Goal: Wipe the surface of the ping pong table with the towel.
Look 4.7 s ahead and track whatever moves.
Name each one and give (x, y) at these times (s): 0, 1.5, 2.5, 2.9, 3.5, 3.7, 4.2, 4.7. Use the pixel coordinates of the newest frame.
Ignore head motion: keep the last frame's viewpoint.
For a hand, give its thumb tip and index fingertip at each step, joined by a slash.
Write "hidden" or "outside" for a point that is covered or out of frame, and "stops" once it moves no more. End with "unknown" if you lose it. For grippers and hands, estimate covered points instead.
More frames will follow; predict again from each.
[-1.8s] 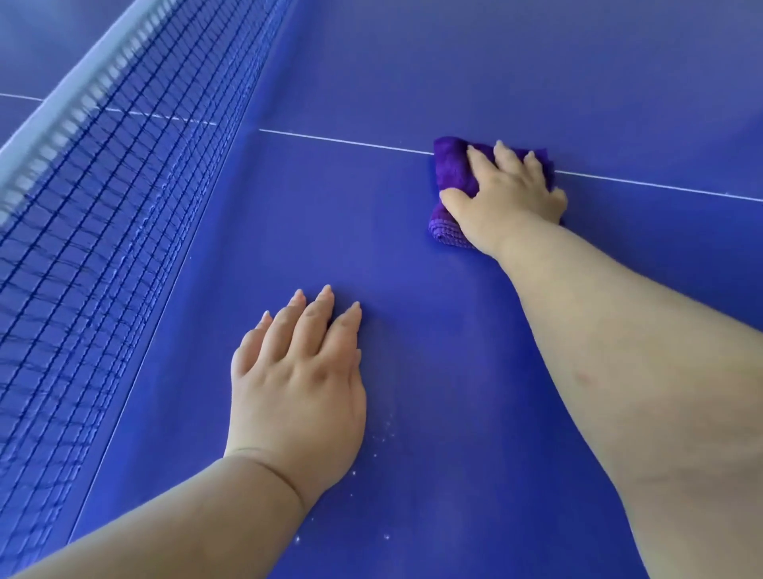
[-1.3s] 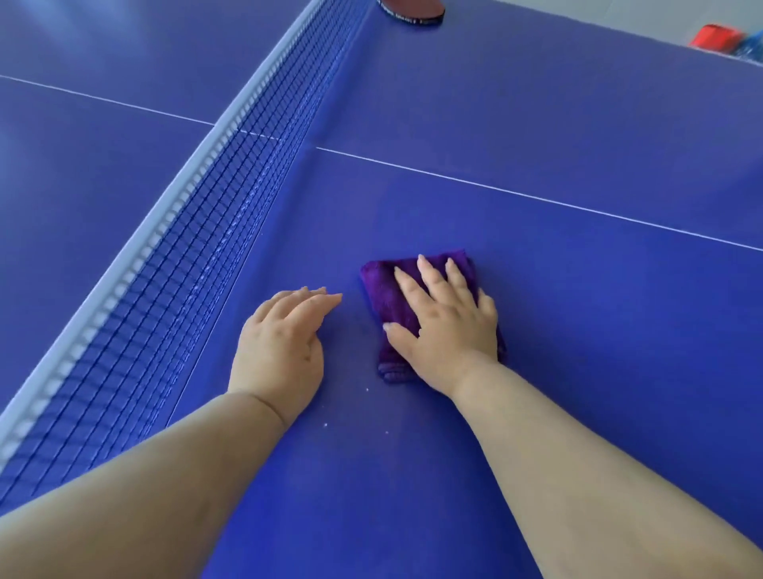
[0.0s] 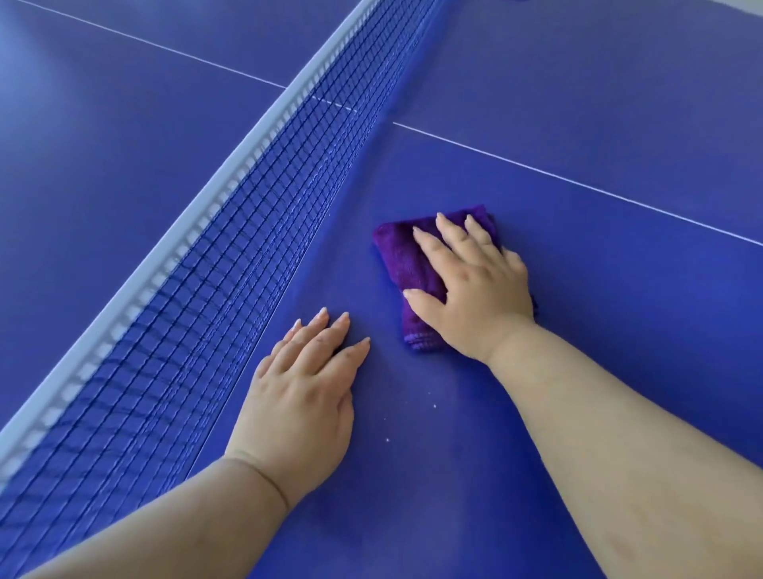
folded purple towel: (451, 276) (387, 219) (399, 395) (470, 366) (365, 461) (420, 384) (338, 442) outside
left hand: (335, 379)/(358, 345) (340, 376)/(359, 356) outside outside outside outside outside outside
right hand: (409, 284)/(419, 225) (337, 227)/(356, 175) (334, 423)/(351, 336) (420, 380)/(435, 306) (331, 519)/(308, 420) (390, 424)/(375, 338) (285, 487)/(282, 392) outside

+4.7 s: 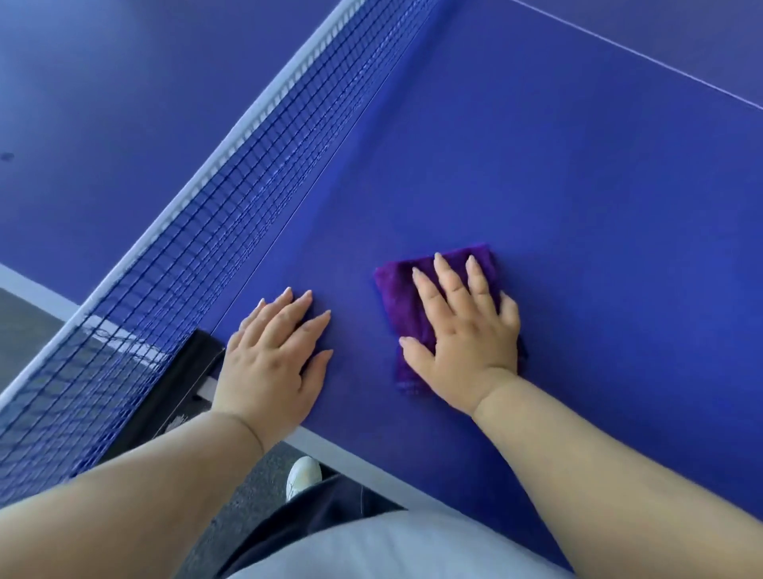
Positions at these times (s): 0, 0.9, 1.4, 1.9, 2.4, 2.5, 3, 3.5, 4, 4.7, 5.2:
folded purple towel: (448, 316) (366, 259) (452, 253) (554, 460) (400, 397) (398, 408) (346, 320) (286, 280) (327, 369) (336, 407) (281, 380)
left hand: (322, 349)/(321, 319) (309, 346)/(319, 332) (298, 358)/(307, 338) (301, 363)/(308, 338) (275, 366)/(284, 330) (258, 375)/(261, 334) (199, 357)/(175, 315) (199, 362)/(178, 315) (192, 373)/(167, 327) (184, 376)/(170, 327) (195, 383)/(192, 331)
right hand: (405, 336)/(417, 271) (334, 286)/(331, 224) (403, 257)/(440, 208) (505, 455)/(540, 396) (340, 390)/(397, 333) (345, 406)/(395, 347) (291, 338)/(325, 269) (235, 301)/(244, 240) (302, 408)/(282, 345) (310, 459)/(281, 391) (245, 454)/(265, 355)

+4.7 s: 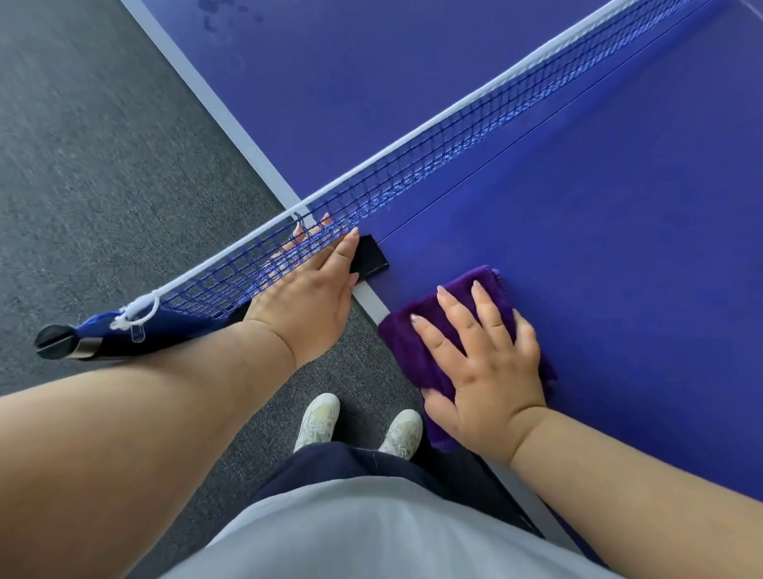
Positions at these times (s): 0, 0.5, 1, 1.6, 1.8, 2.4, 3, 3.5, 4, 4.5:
folded purple towel: (465, 356) (429, 310) (438, 326) (507, 446) (553, 513) outside outside outside outside outside
left hand: (353, 270)/(353, 222) (367, 279)/(374, 234) (415, 328)/(459, 271) (465, 457)/(509, 402) (512, 524)/(554, 466) outside outside outside outside outside
right hand: (425, 390)/(417, 321) (380, 358)/(419, 282) (396, 367)/(472, 310) (477, 502)/(544, 452) (521, 571)/(590, 522) outside outside outside outside outside

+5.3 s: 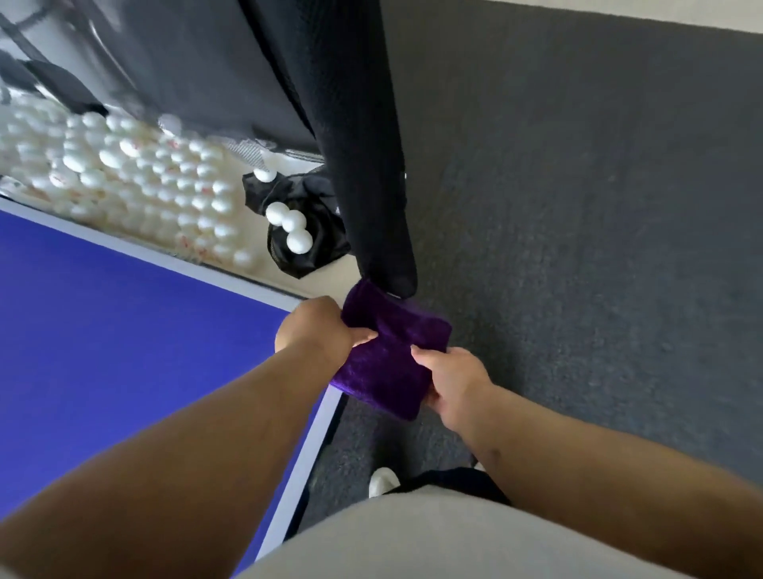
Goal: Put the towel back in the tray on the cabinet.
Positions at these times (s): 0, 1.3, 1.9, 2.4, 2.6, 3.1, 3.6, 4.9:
folded purple towel: (389, 350) outside outside outside outside outside outside outside
left hand: (375, 332)/(338, 334) (749, 53)/(735, 59) outside outside outside outside outside outside
right hand: (401, 347)/(415, 351) outside outside outside outside outside outside outside

